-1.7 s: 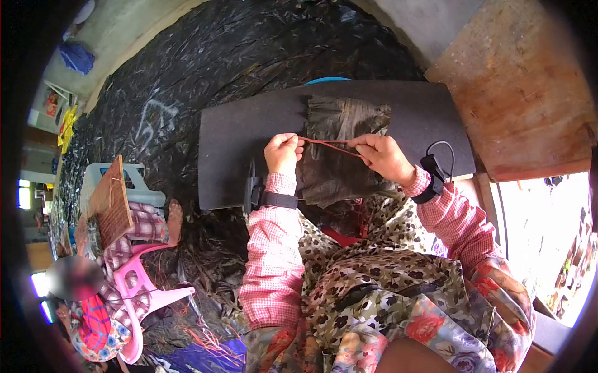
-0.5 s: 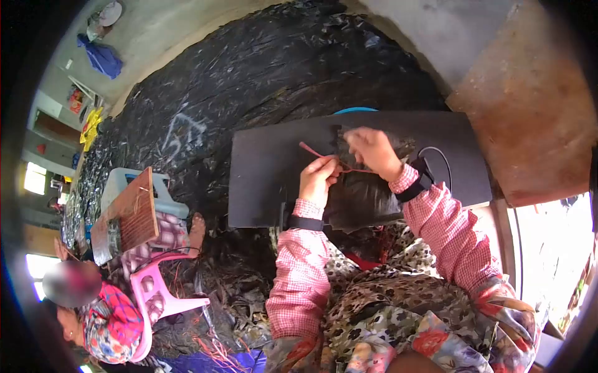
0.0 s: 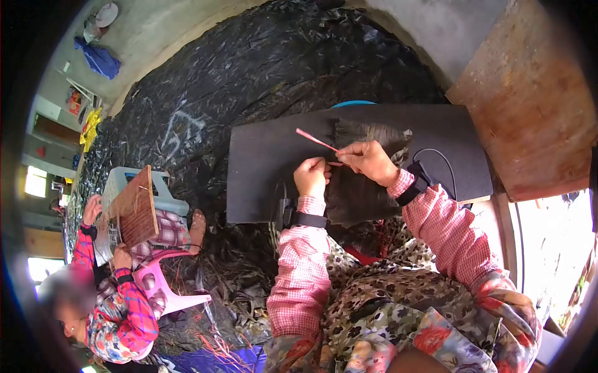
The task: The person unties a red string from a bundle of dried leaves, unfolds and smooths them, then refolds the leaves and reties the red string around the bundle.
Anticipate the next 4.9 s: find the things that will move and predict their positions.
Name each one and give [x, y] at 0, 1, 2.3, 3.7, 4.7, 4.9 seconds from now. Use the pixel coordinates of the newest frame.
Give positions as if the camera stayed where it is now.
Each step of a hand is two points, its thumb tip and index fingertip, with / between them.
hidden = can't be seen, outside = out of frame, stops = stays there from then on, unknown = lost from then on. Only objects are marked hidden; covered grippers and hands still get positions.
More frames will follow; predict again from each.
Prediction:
folded bundle of dark dried leaves: [366, 177] [366, 177] [366, 177] [385, 173] stops
red string: [332, 150] [340, 155] [341, 166] [413, 175] stops
left hand: [323, 159]/[326, 159] [331, 165]/[331, 164] [338, 167]/[339, 165] [362, 190]/[363, 172] [403, 221]/[404, 199] [379, 189]/[375, 179]
right hand: [343, 158]/[340, 158] [339, 159]/[345, 168] [346, 162]/[347, 159] [404, 182]/[405, 177] [402, 171]/[403, 165] [397, 172]/[399, 164]

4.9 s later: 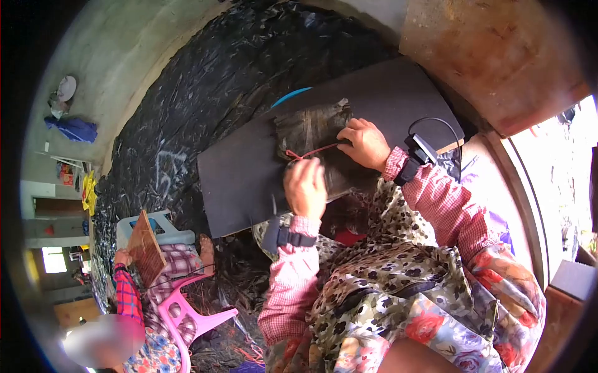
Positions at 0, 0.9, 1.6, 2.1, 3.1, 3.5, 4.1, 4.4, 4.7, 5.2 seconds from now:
folded bundle of dark dried leaves: [320, 150] [320, 152] [319, 153] [318, 153] [313, 159] [307, 157] [316, 158] [313, 157] [300, 169] [294, 174]
red string: [313, 152] [313, 152] [313, 152] [313, 152] [281, 172] [267, 185] [292, 161] [301, 156] [289, 166] [277, 172]
left hand: [326, 171]/[319, 162] [302, 169]/[298, 159] [347, 195]/[351, 183] [338, 195]/[329, 176] [319, 210]/[305, 194] [302, 206]/[298, 192] [302, 206]/[317, 207] [298, 208]/[309, 206] [260, 216]/[276, 212] [286, 211]/[290, 214]
right hand: [343, 147]/[343, 138] [351, 136]/[351, 128] [360, 131]/[361, 128] [345, 156]/[341, 143] [351, 197]/[339, 181] [351, 184]/[336, 174] [355, 211]/[346, 198] [371, 182]/[369, 173] [355, 128]/[356, 123] [328, 132]/[327, 122]

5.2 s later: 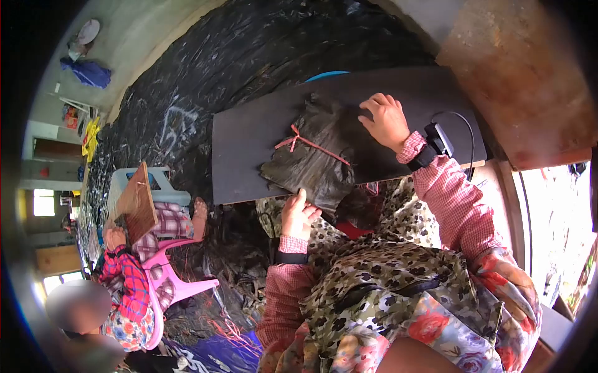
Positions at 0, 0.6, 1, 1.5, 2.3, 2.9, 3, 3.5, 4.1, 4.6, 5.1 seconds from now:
folded bundle of dark dried leaves: [318, 154] [321, 154] [320, 153] [325, 152] [320, 153] [301, 152] [300, 153] [294, 151] stops
red string: [312, 145] [307, 140] [308, 144] [315, 145] [317, 144] [295, 148] [296, 149] [294, 149] stops
left hand: [302, 190]/[304, 193] [306, 170]/[299, 152] [309, 164]/[299, 147] [295, 176]/[287, 164] [304, 193]/[306, 194] [266, 180]/[266, 180] [272, 185]/[268, 184] [294, 198]/[289, 187] [315, 184]/[311, 172] [313, 184]/[309, 181] [316, 195]/[312, 177]
right hand: [363, 120]/[363, 110] [327, 149]/[322, 138] [329, 147]/[326, 137] [335, 121]/[332, 110] [348, 111]/[350, 105] [380, 158]/[381, 153] [380, 154]/[381, 145] [335, 173]/[331, 165] [331, 178]/[327, 168] [329, 178]/[327, 173] [328, 181]/[325, 174]

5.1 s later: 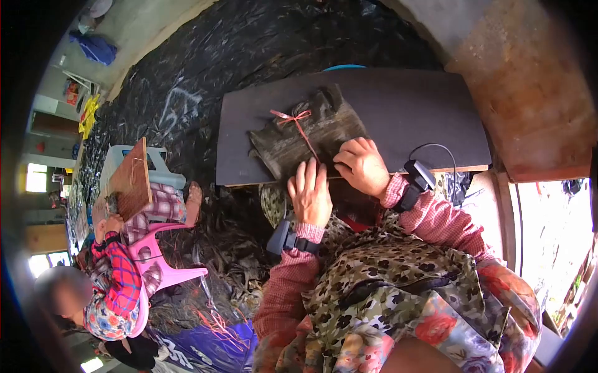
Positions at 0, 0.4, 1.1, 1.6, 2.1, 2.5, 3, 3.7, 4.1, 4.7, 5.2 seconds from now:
folded bundle of dark dried leaves: [308, 135] [306, 139] [308, 141] [333, 143] [337, 141] [340, 138] [337, 140] [340, 139] [344, 141] [337, 141] [336, 141]
red string: [305, 136] [305, 138] [306, 136] [331, 135] [330, 136] [334, 137] [331, 137] [332, 142] [333, 139] stops
left hand: [325, 183]/[323, 164] [301, 195]/[295, 180] [282, 181]/[286, 186] [302, 187]/[313, 190] [289, 177]/[291, 175] [291, 169]/[290, 167] [285, 167]/[273, 153] [331, 150]/[317, 128] [324, 149]/[308, 128] [330, 186]/[329, 191] [329, 189]/[327, 196]
right hand: [340, 169]/[338, 162] [337, 174]/[333, 166] [375, 130]/[378, 121] [365, 121]/[365, 115] [316, 176]/[315, 172] [323, 197]/[317, 189] [390, 129]/[392, 120] [354, 127]/[353, 112] [349, 101]/[350, 92] [369, 154]/[361, 137] [360, 154]/[359, 147]

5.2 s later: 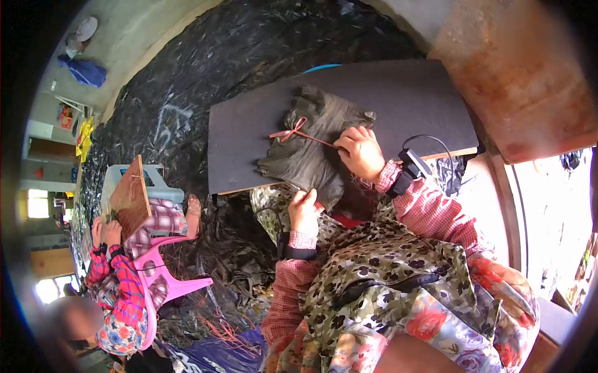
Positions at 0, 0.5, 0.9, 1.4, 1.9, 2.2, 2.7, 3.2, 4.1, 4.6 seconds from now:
folded bundle of dark dried leaves: [315, 142] [313, 142] [315, 145] [309, 143] [280, 172] [195, 306] outside [310, 351] [310, 318] [310, 306]
red string: [309, 137] [308, 138] [310, 140] [306, 140] [277, 164] [192, 293] hidden hidden hidden [313, 301]
left hand: [314, 189]/[313, 196] [307, 187]/[306, 191] [304, 182]/[301, 192] [298, 182]/[296, 190] [261, 191]/[260, 180] [198, 299]/[195, 288] outside [328, 345]/[326, 342] [326, 333]/[322, 335] [349, 336]/[348, 337]
right hand: [340, 151]/[338, 145] [345, 150]/[346, 140] [355, 152]/[357, 147] [343, 152]/[346, 147] [350, 174]/[350, 170] [327, 203]/[325, 198] [307, 228]/[304, 223] [311, 235]/[308, 230] [312, 242]/[310, 238] [319, 239]/[316, 234]

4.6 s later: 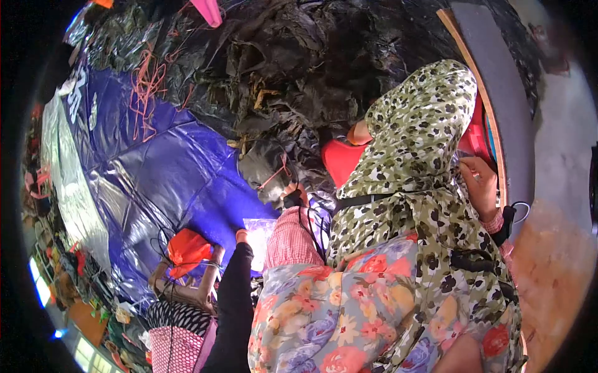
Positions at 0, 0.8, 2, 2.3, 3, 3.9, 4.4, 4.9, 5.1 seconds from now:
long dark dried leaf strip: hidden hidden hidden hidden hidden [355, 78] [504, 79] [550, 81] [563, 98]
left hand: [247, 235]/[243, 234] [316, 188]/[312, 184] unknown
right hand: [463, 167]/[462, 161] [463, 169]/[462, 164] [463, 162]/[462, 158] [466, 170]/[465, 164] [481, 179]/[479, 176] [476, 177]/[475, 172] [498, 134]/[499, 121] [573, 97]/[559, 87] [583, 112]/[573, 95]

